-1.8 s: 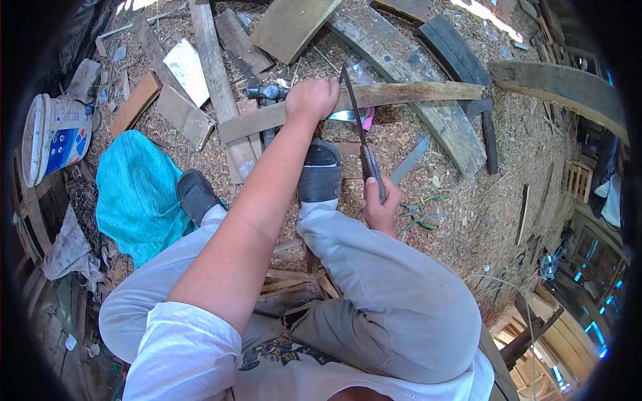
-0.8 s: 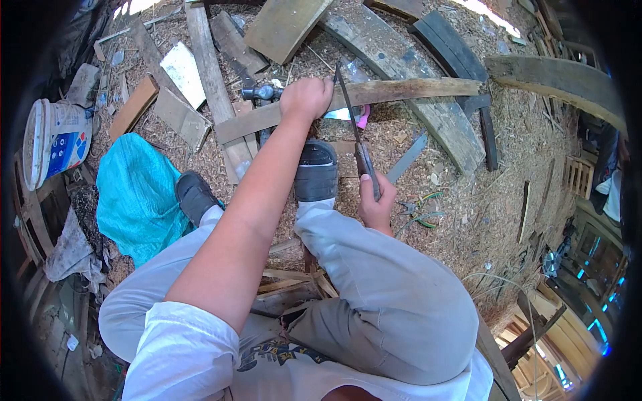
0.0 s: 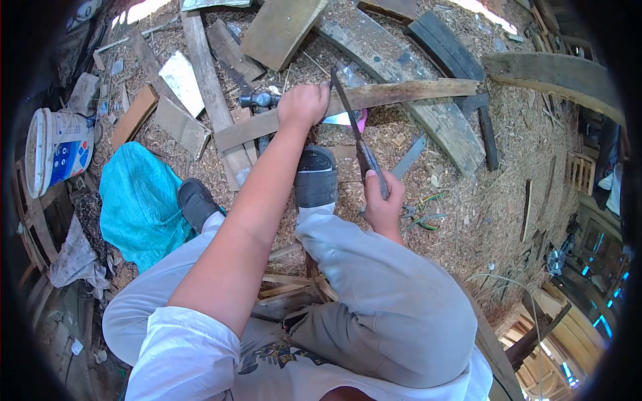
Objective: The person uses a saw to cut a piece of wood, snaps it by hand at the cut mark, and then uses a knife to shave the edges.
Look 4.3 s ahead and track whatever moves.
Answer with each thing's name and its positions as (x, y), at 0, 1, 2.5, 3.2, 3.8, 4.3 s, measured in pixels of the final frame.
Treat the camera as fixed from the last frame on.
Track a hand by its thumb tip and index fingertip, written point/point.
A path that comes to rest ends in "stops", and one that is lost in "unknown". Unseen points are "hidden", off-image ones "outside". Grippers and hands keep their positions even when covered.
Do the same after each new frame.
hand saw with dark handle: (358, 138) (356, 136) (353, 130) (355, 128) (351, 126) (348, 122)
right hand: (368, 170)/(367, 183) (367, 169)/(364, 180) (363, 161)/(363, 176) (362, 159)/(362, 173) (356, 161)/(355, 169) (354, 157)/(356, 171)

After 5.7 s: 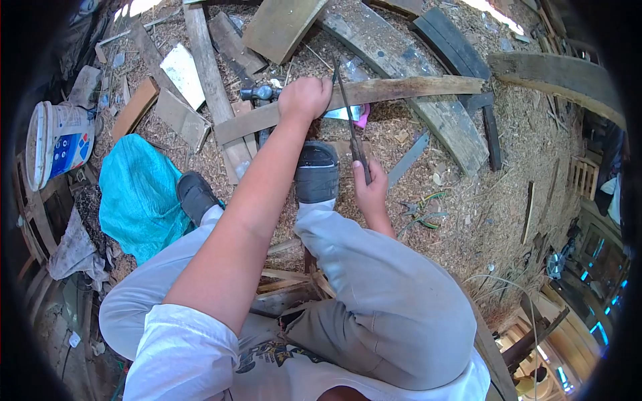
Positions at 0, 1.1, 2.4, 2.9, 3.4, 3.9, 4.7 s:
hand saw with dark handle: (353, 128) (355, 134) (353, 134) (352, 127) (354, 137) (350, 119) (347, 110)
right hand: (356, 161)/(360, 174) (358, 163)/(362, 178) (357, 163)/(358, 179) (353, 159)/(356, 173) (354, 164)/(357, 178) (354, 155)/(356, 169) (352, 145)/(351, 154)

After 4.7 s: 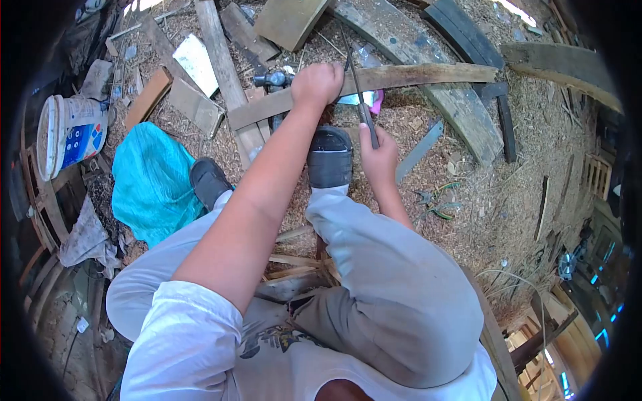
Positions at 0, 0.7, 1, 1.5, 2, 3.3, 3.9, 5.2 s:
hand saw with dark handle: (360, 95) (358, 93) (364, 109) (360, 92) (368, 122) (359, 87) (367, 109) (365, 99)
right hand: (365, 129)/(365, 139) (362, 128)/(363, 142) (365, 135)/(365, 150) (368, 129)/(369, 146) (371, 146)/(370, 160) (365, 123)/(368, 139) (371, 137)/(372, 153) (368, 135)/(368, 149)

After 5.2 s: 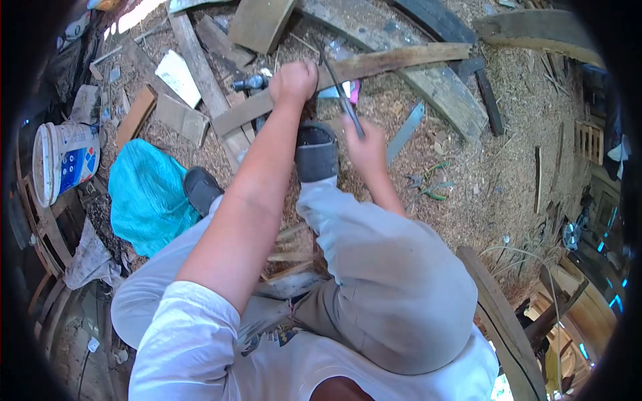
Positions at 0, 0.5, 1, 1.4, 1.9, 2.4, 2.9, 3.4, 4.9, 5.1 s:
hand saw with dark handle: (339, 88) (346, 114) (328, 69) (329, 70) (350, 110) (338, 86) (334, 81) (349, 116) (337, 84) (349, 113)
right hand: (346, 123)/(349, 137) (351, 132)/(352, 143) (341, 103)/(345, 117) (340, 99)/(343, 112) (354, 128)/(355, 141) (343, 111)/(347, 122) (343, 115)/(345, 124) (350, 133)/(355, 144) (347, 112)/(350, 128) (353, 126)/(356, 141)

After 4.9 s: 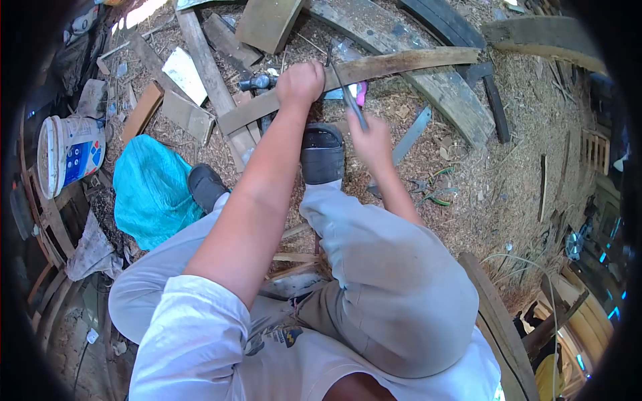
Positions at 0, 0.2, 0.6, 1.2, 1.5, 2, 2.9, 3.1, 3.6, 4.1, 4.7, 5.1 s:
hand saw with dark handle: (343, 86) (354, 116) (355, 122) (338, 77) (335, 72) (349, 104) (337, 77) (350, 103) (348, 93) (344, 89) (335, 71) (333, 71)
right hand: (352, 115)/(355, 131) (358, 129)/(361, 144) (357, 144)/(362, 154) (348, 112)/(354, 127) (344, 102)/(349, 116) (354, 121)/(356, 134) (346, 103)/(351, 118) (356, 122)/(358, 138) (353, 114)/(355, 125) (351, 120)/(353, 131) (345, 104)/(350, 119) (345, 105)/(350, 119)

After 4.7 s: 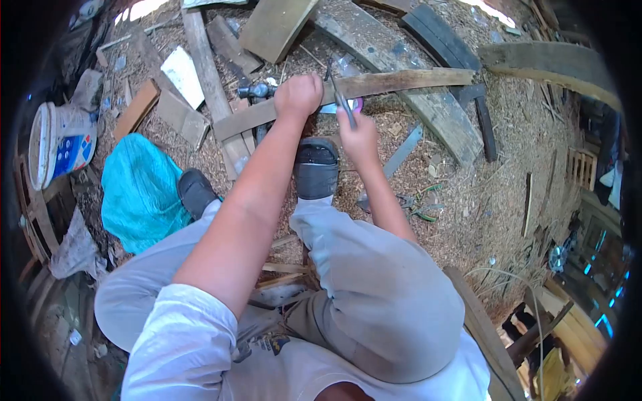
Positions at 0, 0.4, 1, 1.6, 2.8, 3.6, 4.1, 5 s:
hand saw with dark handle: (335, 86) (334, 86) (345, 113) (348, 124) (349, 123) (343, 108) (334, 85) (350, 135)
right hand: (343, 120)/(346, 135) (343, 120)/(345, 135) (350, 132)/(349, 146) (352, 140)/(350, 152) (352, 142)/(353, 154) (349, 129)/(351, 144) (343, 114)/(343, 128) (353, 155)/(353, 166)

